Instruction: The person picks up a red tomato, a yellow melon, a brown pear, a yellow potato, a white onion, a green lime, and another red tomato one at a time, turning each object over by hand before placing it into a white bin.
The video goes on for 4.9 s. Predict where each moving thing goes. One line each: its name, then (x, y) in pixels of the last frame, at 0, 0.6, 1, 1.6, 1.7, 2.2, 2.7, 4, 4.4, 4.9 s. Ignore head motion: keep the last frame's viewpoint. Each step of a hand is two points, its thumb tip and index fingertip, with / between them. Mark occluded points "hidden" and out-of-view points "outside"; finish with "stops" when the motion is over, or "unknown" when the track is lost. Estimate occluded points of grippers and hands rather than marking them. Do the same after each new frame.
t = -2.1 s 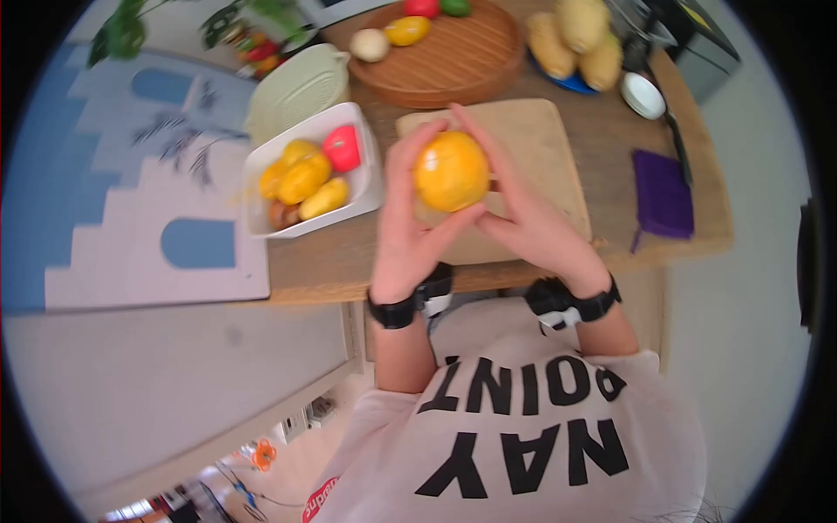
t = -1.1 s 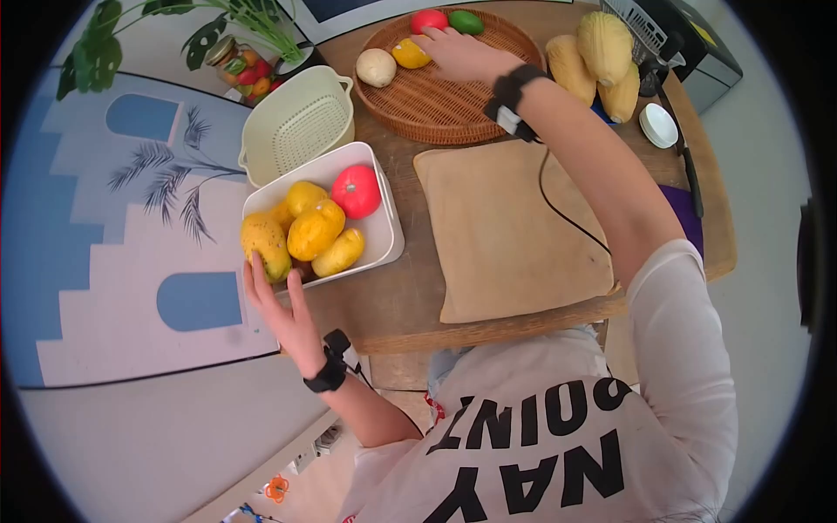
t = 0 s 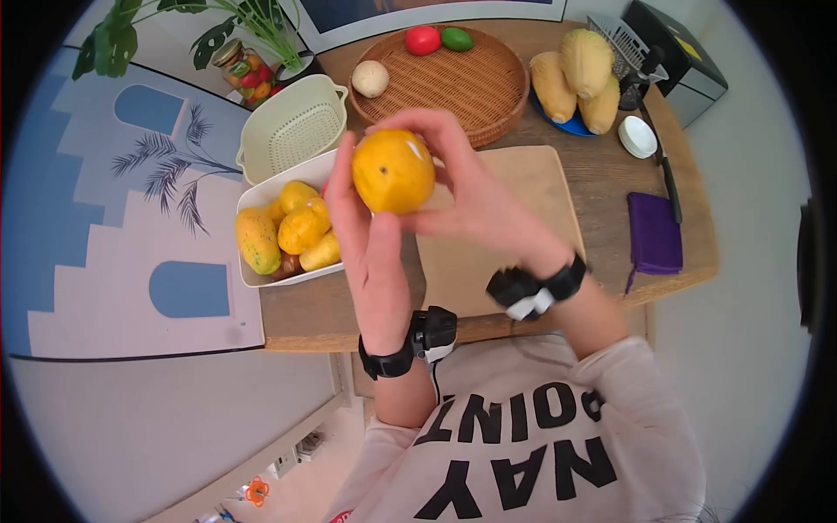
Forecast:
wrinkled yellow melon with white marks: (392, 171) (555, 326) (613, 293) (592, 253) (585, 258) (573, 275) (572, 285) (541, 286) (529, 288) (483, 269)
left hand: (381, 203)/(342, 145) (514, 321)/(512, 230) (574, 285)/(559, 212) (537, 228)/(542, 194) (547, 238)/(529, 197) (549, 262)/(525, 203) (549, 265)/(521, 211) (470, 268)/(514, 225) (493, 277)/(474, 206) (416, 261)/(430, 208)
right hand: (396, 224)/(390, 124) (525, 335)/(548, 252) (607, 281)/(588, 230) (615, 227)/(580, 200) (602, 238)/(567, 203) (573, 273)/(553, 192) (583, 281)/(553, 200) (537, 326)/(552, 226) (523, 335)/(542, 219) (496, 304)/(494, 192)

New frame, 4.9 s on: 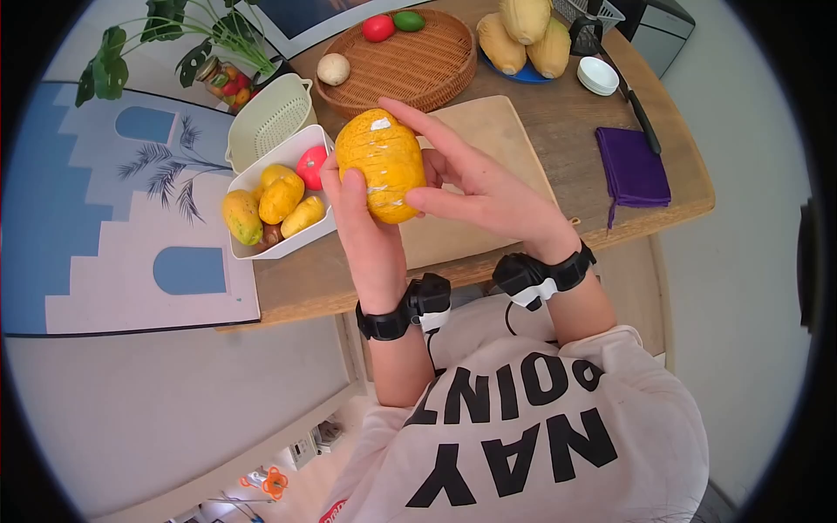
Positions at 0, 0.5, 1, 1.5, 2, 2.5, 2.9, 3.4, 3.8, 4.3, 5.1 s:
wrinkled yellow melon with white marks: (381, 166) (391, 149) (414, 162) (408, 177) (412, 182) (405, 214) (394, 199) (394, 198) (394, 180) (399, 177) (391, 187)
left hand: (327, 171)/(348, 138) (361, 161)/(353, 128) (408, 181)/(370, 125) (365, 167)/(390, 135) (381, 172)/(384, 137) (398, 212)/(382, 154) (340, 180)/(369, 157) (339, 179)/(371, 158) (350, 171)/(370, 144) (346, 172)/(374, 138) (351, 185)/(352, 138)
right hand: (409, 203)/(389, 109) (405, 137)/(401, 111) (430, 130)/(417, 129) (408, 151)/(397, 142) (426, 143)/(404, 132) (413, 181)/(404, 172) (403, 188)/(388, 151) (409, 187)/(384, 141) (396, 194)/(388, 124) (413, 228)/(389, 123) (399, 206)/(383, 125)

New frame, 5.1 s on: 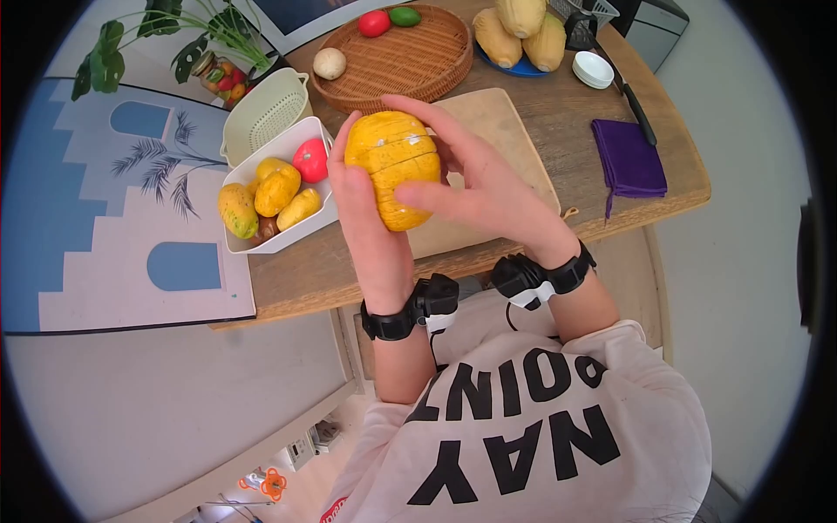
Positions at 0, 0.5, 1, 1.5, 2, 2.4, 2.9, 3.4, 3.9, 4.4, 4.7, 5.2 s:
wrinkled yellow melon with white marks: (394, 169) (396, 171) (399, 183) (402, 187) (391, 174) (389, 166) (408, 192) (388, 174) (396, 160) (391, 169) (396, 169) (379, 167)
left hand: (353, 165)/(354, 121) (384, 167)/(357, 123) (399, 181)/(363, 143) (343, 169)/(370, 142) (345, 166)/(368, 143) (378, 173)/(355, 133) (371, 183)/(397, 137) (330, 180)/(373, 138) (357, 155)/(360, 125) (348, 164)/(353, 137) (362, 161)/(361, 128) (332, 172)/(345, 128)
right hand: (403, 187)/(386, 107) (402, 163)/(397, 121) (406, 168)/(400, 145) (416, 137)/(402, 144) (403, 159)/(392, 132) (400, 189)/(385, 113) (420, 133)/(405, 123) (402, 183)/(391, 114) (403, 176)/(398, 98) (407, 224)/(389, 100) (420, 229)/(392, 104) (406, 204)/(382, 116)

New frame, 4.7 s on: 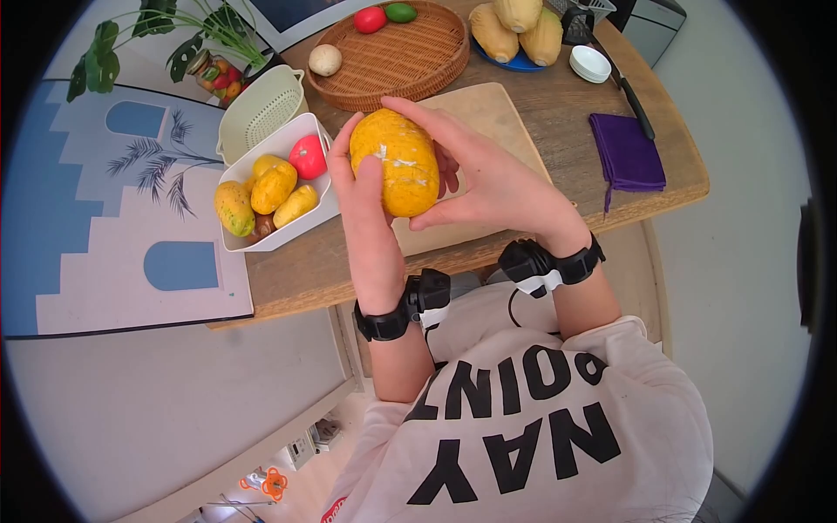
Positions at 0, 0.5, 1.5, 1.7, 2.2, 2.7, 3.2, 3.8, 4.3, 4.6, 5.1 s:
wrinkled yellow melon with white marks: (394, 162) (378, 160) (405, 161) (410, 163) (398, 166) (410, 178) (385, 162) (384, 180) (392, 186) (383, 180) (381, 168)
left hand: (360, 154)/(359, 122) (329, 165)/(342, 122) (416, 168)/(373, 109) (429, 180)/(378, 115) (359, 163)/(384, 129) (388, 188)/(400, 133) (335, 160)/(358, 131) (318, 168)/(369, 131) (323, 172)/(381, 137) (320, 173)/(369, 139) (327, 168)/(351, 136)
right hand: (419, 223)/(389, 97) (405, 197)/(379, 108) (420, 129)/(410, 103) (420, 126)/(408, 111) (414, 132)/(400, 124) (430, 118)/(411, 121) (398, 162)/(389, 118) (413, 160)/(403, 137) (400, 161)/(399, 126) (391, 185)/(383, 126) (395, 212)/(378, 117)

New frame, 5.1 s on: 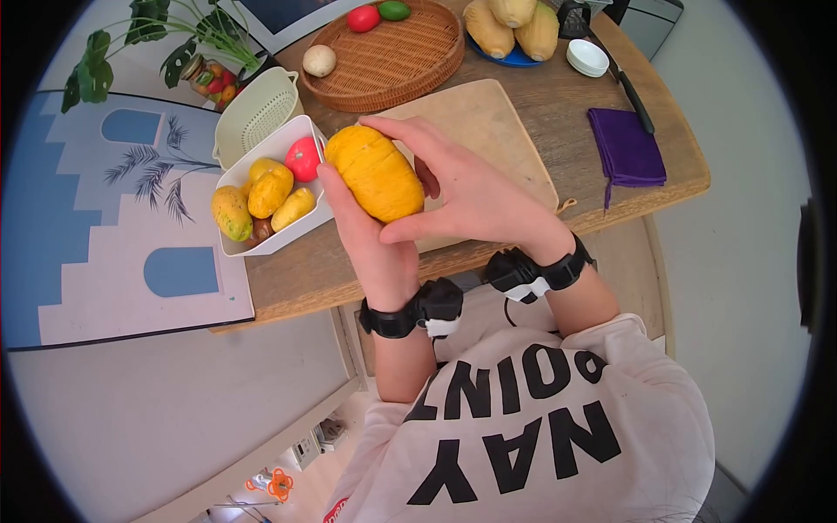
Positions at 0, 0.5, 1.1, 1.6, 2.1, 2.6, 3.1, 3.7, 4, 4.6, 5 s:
wrinkled yellow melon with white marks: (374, 173) (386, 144) (383, 165) (379, 176) (393, 181) (282, 185) (299, 194) (305, 188) stops
round white onion: (319, 60) (319, 60) (319, 60) (319, 60) (319, 60) (319, 60) (319, 60) (319, 60) (319, 60) (338, 66) (453, 58)
left hand: (319, 174)/(344, 140) (350, 157)/(368, 126) (327, 172)/(378, 128) (318, 185)/(373, 137) (408, 219)/(364, 142) (303, 196)/(259, 170) (312, 208)/(279, 178) (297, 108)/(286, 82) (319, 64)/(319, 35) (330, 79)/(338, 52) (467, 92)/(459, 33)
right hand: (390, 216)/(370, 120) (397, 176)/(380, 91) (405, 191)/(378, 117) (395, 233)/(361, 115) (405, 189)/(368, 132) (429, 179)/(427, 139) (443, 200)/(438, 170) (450, 209)/(445, 181) (455, 203)/(454, 180) (459, 202)/(454, 173) (504, 80)/(508, 48)

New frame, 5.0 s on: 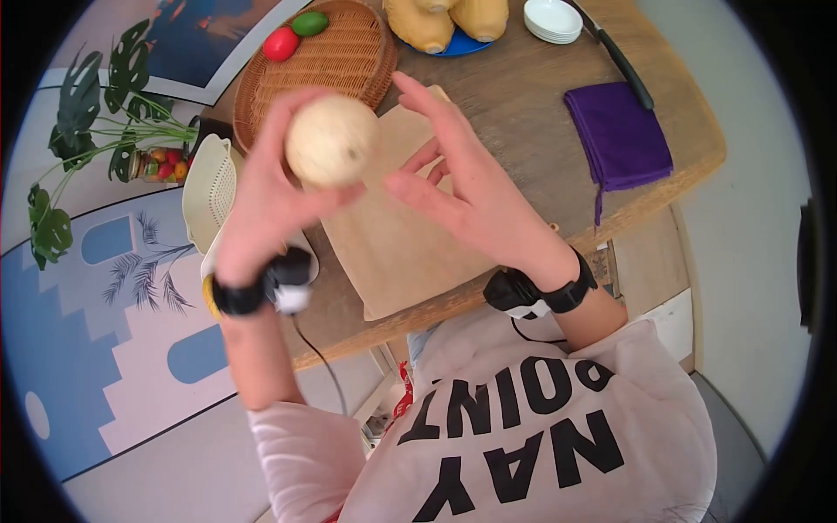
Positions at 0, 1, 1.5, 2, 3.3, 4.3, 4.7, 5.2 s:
round white onion: (332, 141) (346, 316) (361, 315) (337, 332) (377, 311) (367, 277) (367, 292) (362, 289)
left hand: (361, 186)/(330, 95) (299, 317)/(314, 261) (336, 341)/(305, 273) (317, 354)/(290, 282) (408, 344)/(314, 263) (420, 308)/(324, 234) (397, 315)/(313, 245) (400, 309)/(291, 265)
right hand: (391, 178)/(403, 92) (347, 357)/(316, 276) (362, 324)/(339, 253) (351, 378)/(308, 297) (385, 342)/(349, 269) (373, 324)/(338, 235) (382, 311)/(340, 251) (396, 306)/(355, 243)

